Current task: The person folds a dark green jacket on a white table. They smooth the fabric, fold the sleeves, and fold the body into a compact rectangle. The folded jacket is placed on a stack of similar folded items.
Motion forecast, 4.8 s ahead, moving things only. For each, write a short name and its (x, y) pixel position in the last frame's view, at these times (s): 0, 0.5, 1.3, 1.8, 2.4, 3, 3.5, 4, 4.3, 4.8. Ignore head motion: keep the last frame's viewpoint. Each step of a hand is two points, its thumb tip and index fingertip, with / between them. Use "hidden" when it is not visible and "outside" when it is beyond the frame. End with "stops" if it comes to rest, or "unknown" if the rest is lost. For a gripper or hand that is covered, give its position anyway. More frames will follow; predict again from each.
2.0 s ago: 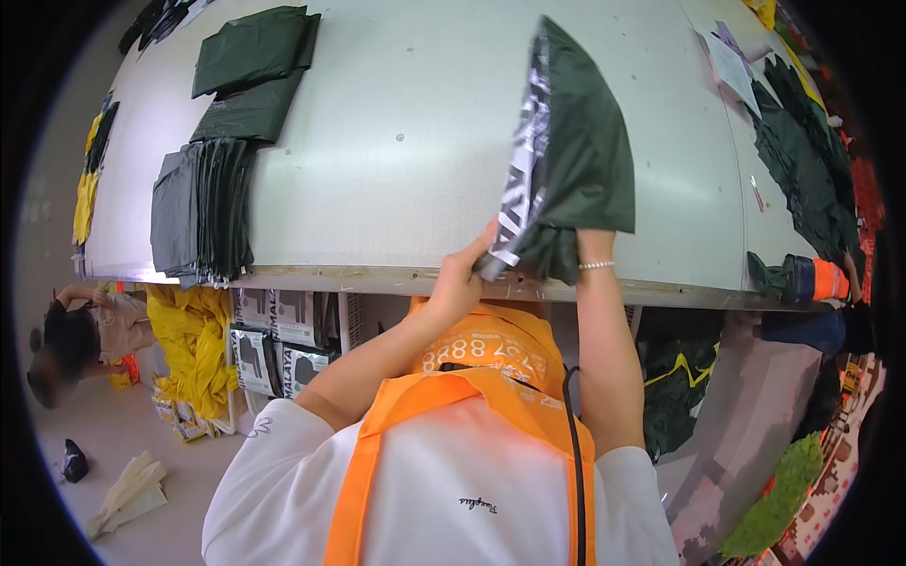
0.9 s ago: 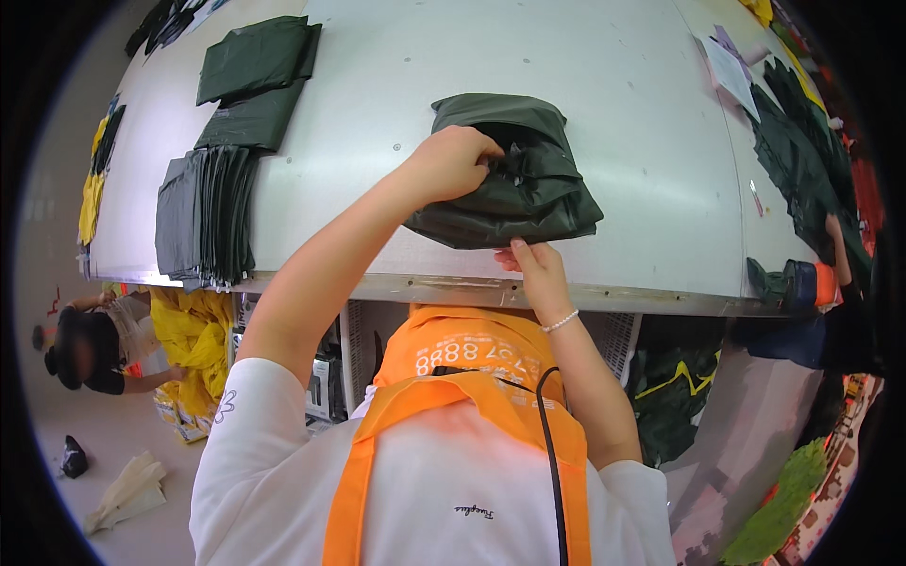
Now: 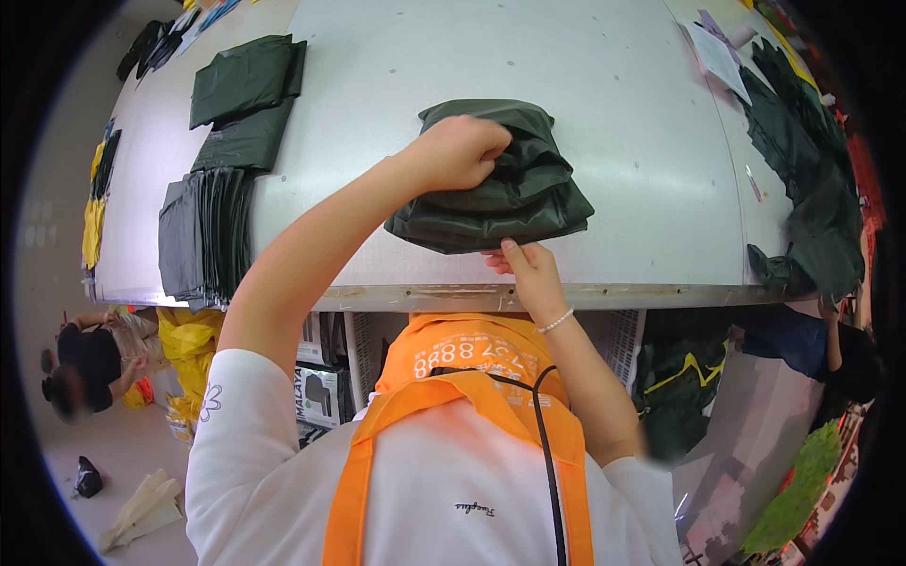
dark green Himalaya raincoat pouch: (493, 175) (498, 153) (508, 158) (504, 156) (505, 161) (530, 190) (510, 221) (500, 222) (491, 219) (492, 223)
left hand: (490, 165)/(493, 153) (477, 211)/(530, 134) (509, 189)/(568, 144) (515, 225)/(560, 208) (537, 208)/(570, 182) (570, 254)/(584, 238) (553, 250)/(576, 225) (554, 226)/(552, 211) (537, 208)/(540, 171) (544, 209)/(544, 170)
right hand: (503, 239)/(491, 254) (515, 211)/(502, 229) (526, 224)/(531, 214) (585, 238)/(591, 237) (493, 258)/(494, 256) (571, 279)/(573, 278) (583, 262)/(593, 249) (558, 200)/(562, 209) (553, 193)/(557, 203) (552, 169)/(554, 172)

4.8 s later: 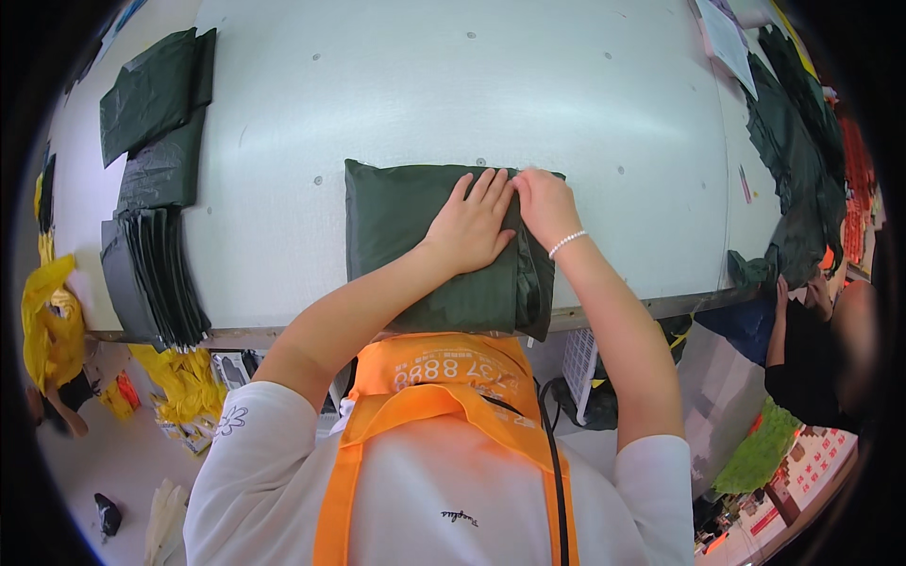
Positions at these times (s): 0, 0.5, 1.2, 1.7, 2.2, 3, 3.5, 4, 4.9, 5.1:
dark green Himalaya raincoat pouch: (447, 249) (446, 248) (435, 245) (439, 231) (446, 228) (477, 254) (441, 316) (297, 404) stops
left hand: (508, 231)/(510, 184) (505, 167)/(497, 169) (518, 208)/(487, 171) (524, 216)/(494, 179) (530, 215)/(494, 181) (428, 282)/(382, 244) (413, 414)/(375, 413) (304, 481)/(306, 483) (550, 312)/(544, 286) (568, 308)/(562, 276)
right hand: (519, 180)/(521, 181) (523, 172)/(524, 176) (517, 264)/(524, 264) (532, 260)/(529, 253) (515, 344)/(516, 337) (561, 294)/(564, 279) (514, 342)/(505, 295) (316, 423)/(294, 395) (600, 350)/(605, 348) (630, 333)/(647, 329)

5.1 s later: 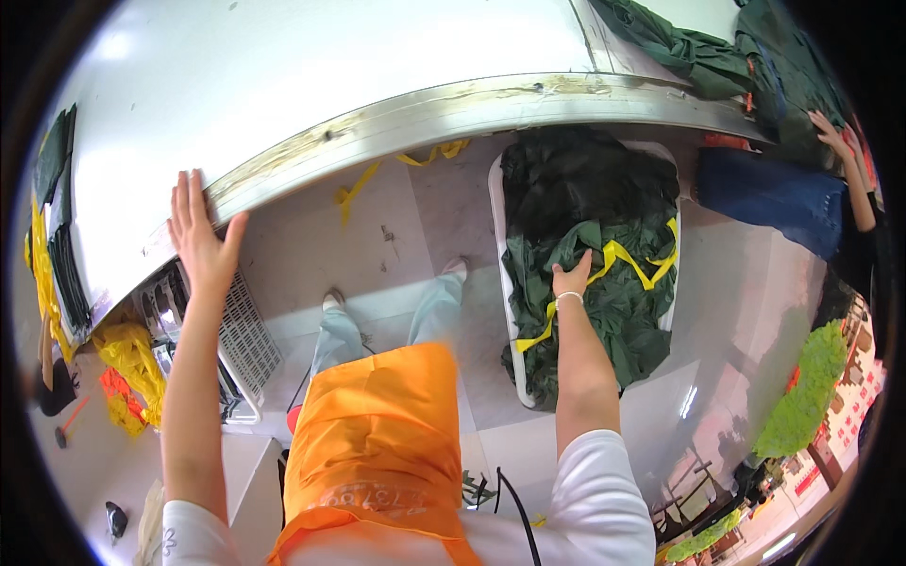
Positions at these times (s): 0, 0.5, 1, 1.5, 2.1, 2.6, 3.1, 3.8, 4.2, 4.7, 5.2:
dark green hooded jacket: (587, 290) (598, 314) (578, 323) (581, 280) (626, 315) (729, 453) (599, 555) (161, 557) (155, 560) outside hidden
left hand: (245, 211)/(194, 171) (253, 208)/(201, 169) (289, 242)/(239, 189) (297, 192)/(237, 141) (309, 183)/(260, 134) (374, 203)/(326, 140) unknown
right hand: (556, 260)/(588, 249) (637, 362)/(634, 332) (561, 312)/(558, 312) (589, 237)/(603, 237) (666, 343)/(670, 346) unknown

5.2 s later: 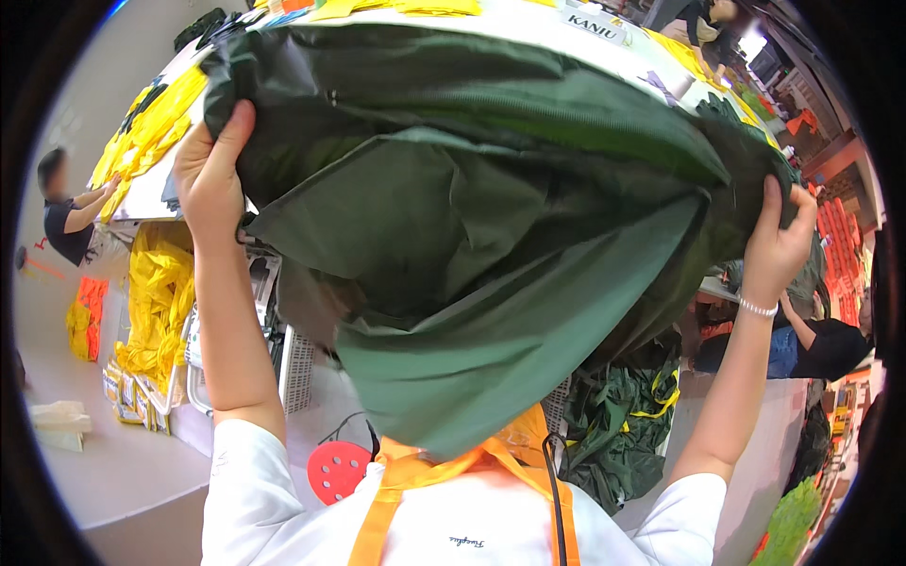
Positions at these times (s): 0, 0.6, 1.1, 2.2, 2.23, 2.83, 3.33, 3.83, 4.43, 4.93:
dark green hooded jacket: (481, 226) (473, 125) (462, 215) (465, 178) (465, 176) (453, 162) (450, 167) (451, 175) (456, 174) (456, 164)
small pink thread snips: (674, 184) (674, 184) (674, 184) (502, 75) (500, 76) (482, 66) (477, 80) (479, 84) (536, 145) (559, 127)
left hand: (240, 108)/(252, 96) (379, 40)/(364, 51) (396, 119)/(385, 126) (471, 93)/(468, 95) (472, 91)/(469, 93) (467, 91)/(465, 87) (473, 96)/(471, 91) (472, 98)/(469, 92) (337, 307)/(319, 312) (453, 175)/(447, 177)
right hand: (766, 178)/(781, 192) (584, 57)/(598, 63) (580, 129)/(591, 126) (501, 92)/(503, 92) (498, 93)/(500, 94) (488, 86)/(491, 85) (482, 98)/(488, 100) (482, 104)/(487, 106) (533, 154)/(538, 166) (546, 142)/(552, 151)

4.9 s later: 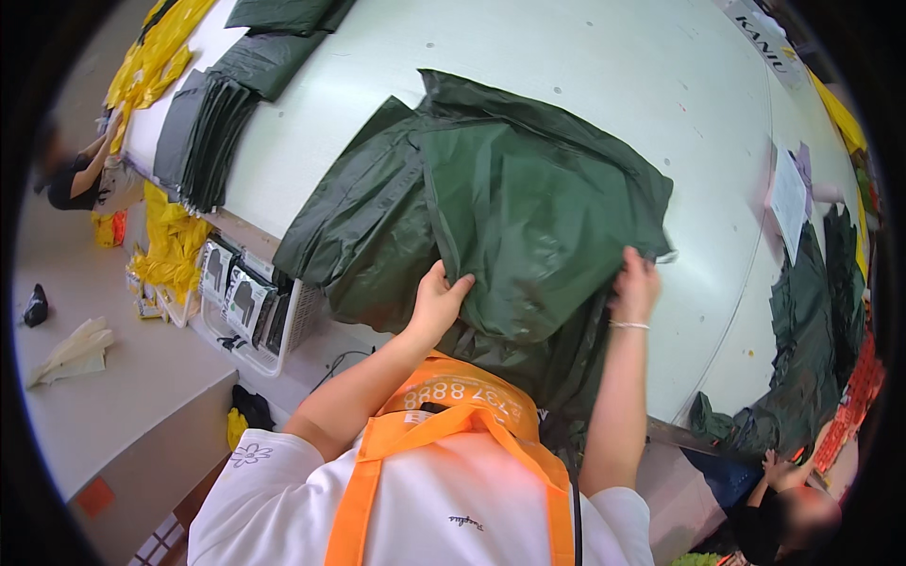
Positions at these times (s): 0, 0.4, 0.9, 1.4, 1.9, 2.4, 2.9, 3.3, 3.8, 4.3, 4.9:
dark green hooded jacket: (488, 233) (489, 236) (519, 238) (506, 243) (506, 244) (490, 246) (488, 235) (485, 238) (497, 245) (516, 249) (514, 254)
small pink thread snips: (654, 258) (688, 272) (717, 285) (713, 315) (713, 315) (713, 315) (713, 315) (713, 315) (713, 315) (713, 315) (696, 291)
left hand: (470, 275)/(466, 262) (473, 263)/(481, 257) (440, 255)/(461, 249) (492, 305)/(498, 313) (421, 224)/(416, 187) (403, 217)/(414, 206) (384, 219)/(392, 207) (398, 233)/(404, 209) (318, 204)/(320, 197) (475, 264)/(474, 259) (495, 269)/(502, 252)
right hand: (628, 247)/(630, 262) (539, 267)/(544, 265) (695, 279)/(706, 271) (494, 286)/(490, 286) (615, 305)/(614, 283) (620, 314)/(622, 300) (514, 329)/(496, 308) (502, 339)/(483, 321) (505, 341)/(486, 325) (672, 281)/(674, 268) (685, 305)/(690, 291)

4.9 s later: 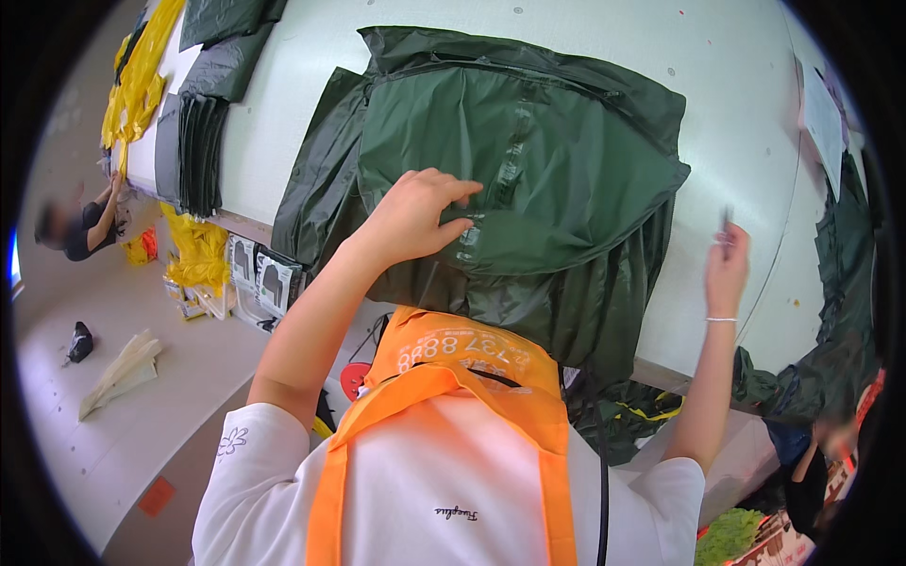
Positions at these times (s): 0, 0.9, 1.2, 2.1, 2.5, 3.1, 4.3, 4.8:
dark green hooded jacket: (488, 198) (479, 191) (497, 193) (482, 188) (448, 181) (437, 194) (393, 154) (396, 149)
small pink thread snips: (726, 226) (489, 220) (592, 208) (710, 172) (450, 255) (574, 193) (352, 17) (378, 44)
left hand: (466, 219)/(471, 198) (474, 201)/(467, 197) (376, 275)/(373, 273) (372, 196)/(365, 163) (368, 194)/(365, 157) (352, 159)/(355, 160) (400, 68)/(404, 44) (402, 64)/(398, 60)
right hand: (717, 243)/(721, 225) (497, 229)/(512, 223) (573, 210)/(592, 201) (692, 173)/(695, 176) (480, 266)/(474, 218) (580, 190)/(602, 208) (403, 45)/(408, 49) (439, 56)/(446, 69)

